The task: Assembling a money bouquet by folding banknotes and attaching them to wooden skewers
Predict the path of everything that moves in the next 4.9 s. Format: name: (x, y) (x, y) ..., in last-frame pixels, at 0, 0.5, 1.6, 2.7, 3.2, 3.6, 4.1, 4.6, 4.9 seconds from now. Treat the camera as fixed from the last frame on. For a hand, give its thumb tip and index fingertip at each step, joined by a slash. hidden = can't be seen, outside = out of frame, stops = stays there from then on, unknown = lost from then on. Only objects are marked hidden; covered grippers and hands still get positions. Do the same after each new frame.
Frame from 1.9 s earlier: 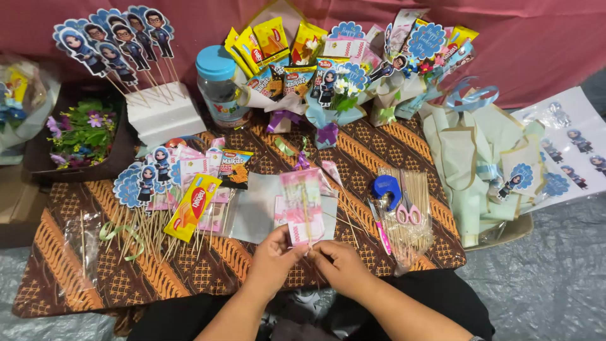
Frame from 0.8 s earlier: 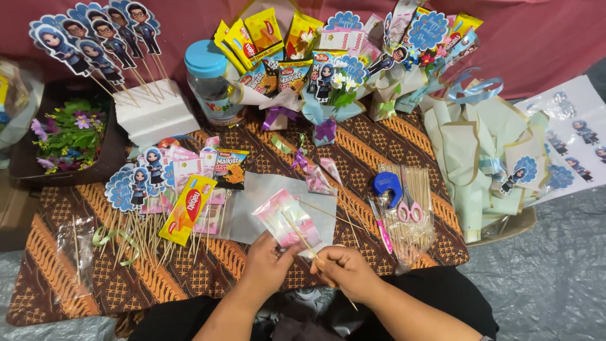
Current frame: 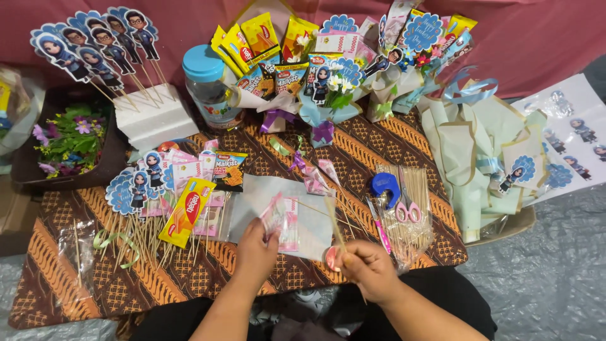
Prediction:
pink banknote: (273, 214) (245, 221) stops
wooden skewer: (342, 244) (323, 236) (313, 237) (316, 225) (300, 234) (307, 254) (324, 226) (323, 245) (334, 283)
left hand: (275, 234)/(273, 227) (289, 225)/(288, 209) (270, 237)/(270, 230) (260, 238)/(258, 227) (275, 236)/(274, 230) (270, 230)/(266, 229) (232, 217)/(236, 212) (294, 269)/(309, 258) (286, 257)/(295, 248)
right hand: (344, 258)/(337, 266) (323, 248)/(316, 251) (316, 248)/(317, 257) (325, 234)/(322, 232) (314, 241)/(317, 239) (315, 262)/(318, 275) (331, 244)/(319, 241) (310, 260)/(309, 257) (311, 278)/(309, 273)

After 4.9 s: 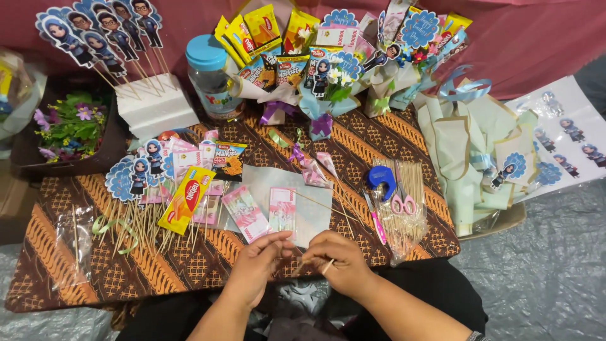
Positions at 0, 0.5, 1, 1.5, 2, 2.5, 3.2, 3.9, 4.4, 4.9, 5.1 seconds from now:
wooden skewer: (328, 266) (303, 276) (333, 183) hidden hidden hidden hidden hidden hidden hidden hidden
yellow Nabati wafer packet: (187, 199) (187, 199) (187, 199) (187, 199) (187, 199) (189, 194) (141, 168) (121, 181) stops
pink banknote: hidden hidden hidden hidden hidden hidden (186, 177) (187, 176) (244, 196) (282, 196) (281, 198)
wooden skewer: hidden hidden hidden hidden hidden hidden hidden hidden (271, 244) (301, 236) (301, 235)
left hand: (280, 244)/(290, 235) (292, 267)/(287, 272) (283, 303)/(292, 305) (283, 301)/(290, 294) (267, 268)/(270, 259) (192, 219)/(164, 203) (147, 197)/(140, 193) (189, 212)/(189, 216) (271, 239)/(274, 244) (300, 241)/(285, 215) (300, 242)/(280, 211)
right hand: (305, 261)/(303, 257) (295, 277)/(289, 273) (327, 210)/(328, 186) (280, 268)/(272, 255) (276, 276)/(270, 273) (276, 298)/(276, 298) (290, 304)/(296, 300) (287, 301)/(294, 295) (288, 262)/(279, 259) (301, 251)/(305, 261) (302, 249)/(305, 257)

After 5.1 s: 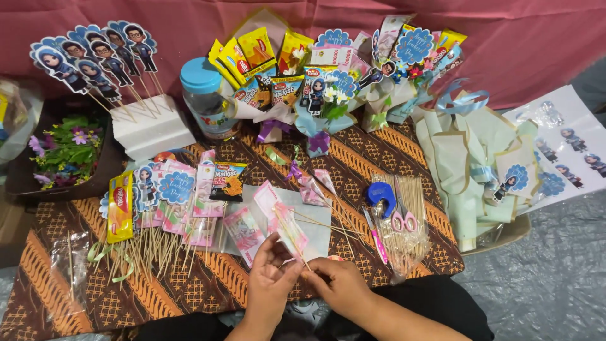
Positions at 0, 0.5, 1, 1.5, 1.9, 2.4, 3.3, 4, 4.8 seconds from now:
pink banknote: (281, 220) (282, 220) (300, 245) (305, 235) (315, 238) (324, 247) (295, 219) (300, 219) (300, 219)
wooden skewer: (302, 258) (300, 251) (328, 246) (317, 228) (331, 227) (350, 232) (350, 231) hidden hidden
left hand: (301, 266)/(281, 233) (292, 255)/(290, 239) (300, 258)/(300, 245) (312, 268)/(315, 249) (318, 274)/(319, 248) (320, 279)/(318, 253) (280, 254)/(272, 228) (284, 254)/(286, 245) (291, 287)/(297, 289)
right hand: (304, 273)/(308, 281) (313, 273)/(311, 287) (331, 260)/(321, 268) (305, 262)/(319, 252) (317, 255)/(324, 238) (341, 231)/(341, 231) (329, 238)/(327, 233) (317, 255)/(320, 238) (296, 287)/(286, 285)

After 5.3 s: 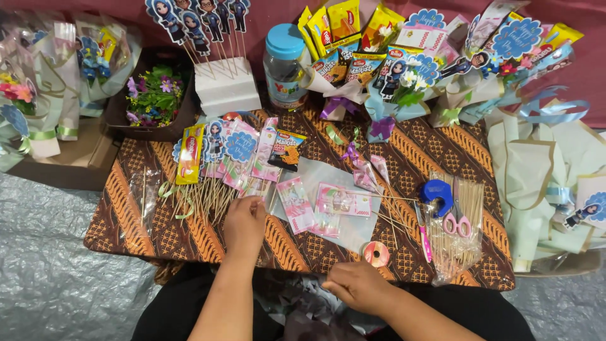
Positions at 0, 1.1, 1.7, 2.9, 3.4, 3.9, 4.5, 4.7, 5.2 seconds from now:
pink banknote: (256, 189) (296, 166) (337, 221) (330, 204) stops
wooden skewer: hidden (309, 222) (340, 250) (346, 224) (344, 247) hidden hidden hidden (331, 242)
left hand: (261, 205)/(261, 201) (316, 239)/(317, 243) (336, 246)/(324, 215) (353, 238)/(353, 239) (352, 245)/(353, 244) (347, 241)/(345, 238) (349, 253)/(349, 251) (345, 251)/(343, 255) (335, 257)/(333, 239)
right hand: (325, 285)/(334, 289) (321, 292)/(335, 292) (344, 261)/(351, 274) (360, 244)/(356, 246) (395, 231)/(391, 233) (395, 235)/(394, 239) (348, 261)/(356, 262) (348, 257)/(352, 242) (342, 257)/(338, 255)

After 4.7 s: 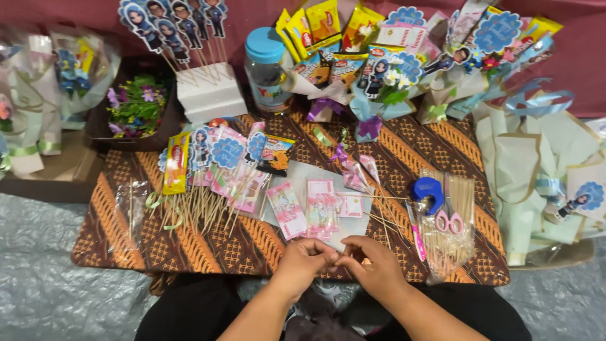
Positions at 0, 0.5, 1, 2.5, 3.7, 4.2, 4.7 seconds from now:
wooden skewer: hidden (324, 243) (314, 242) (309, 227) stops
pink banknote: hidden hidden hidden hidden (225, 163) (234, 171) (343, 224)
wooden skewer: hidden hidden hidden hidden hidden (229, 207) (360, 236)
left hand: (336, 253)/(335, 257) (327, 259)/(325, 241) (306, 252)/(309, 242) (245, 189)/(244, 196) (218, 179)/(214, 168) (237, 200)/(228, 185) (327, 250)/(334, 222)
right hand: (339, 259)/(343, 243) (333, 259)/(329, 257) (322, 269)/(318, 265) (327, 296)/(320, 286) (323, 293)/(318, 282) (317, 275)/(315, 266) (360, 229)/(359, 237)

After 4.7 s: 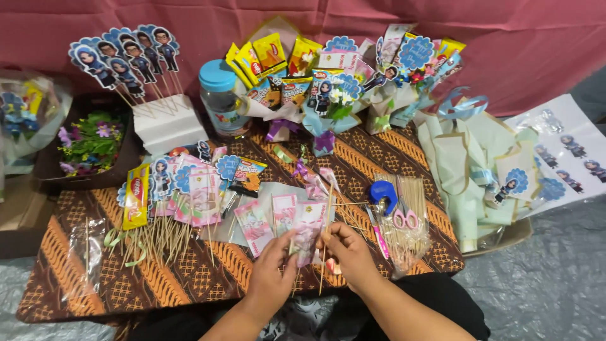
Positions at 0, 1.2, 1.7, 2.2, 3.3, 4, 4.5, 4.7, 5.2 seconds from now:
wooden skewer: (295, 281) (301, 307) (276, 269) (274, 258) hidden (286, 286) (292, 287) (294, 287) (299, 288)
pink banknote: (308, 232) (311, 262) (277, 251) (259, 231) (277, 247) (276, 242) (264, 237) (265, 236) (268, 243)
wooden skewer: (325, 242) (390, 198) (335, 239) (330, 247) (320, 250) (305, 258) (302, 255) hidden hidden
left hand: (295, 259)/(299, 231) (307, 265)/(312, 245) (271, 256)/(289, 244) (260, 235)/(259, 214) (297, 257)/(295, 243) (302, 253)/(301, 248) (292, 246)/(285, 247) (297, 246)/(294, 240) (294, 245)/(288, 237)
right hand: (324, 235)/(324, 242) (371, 206)/(369, 219) (318, 253)/(321, 235) (316, 254)/(311, 255) (303, 262)/(293, 249) (301, 276)/(305, 268) (308, 266)/(308, 275) (323, 240)/(317, 251) (343, 205)/(349, 188)

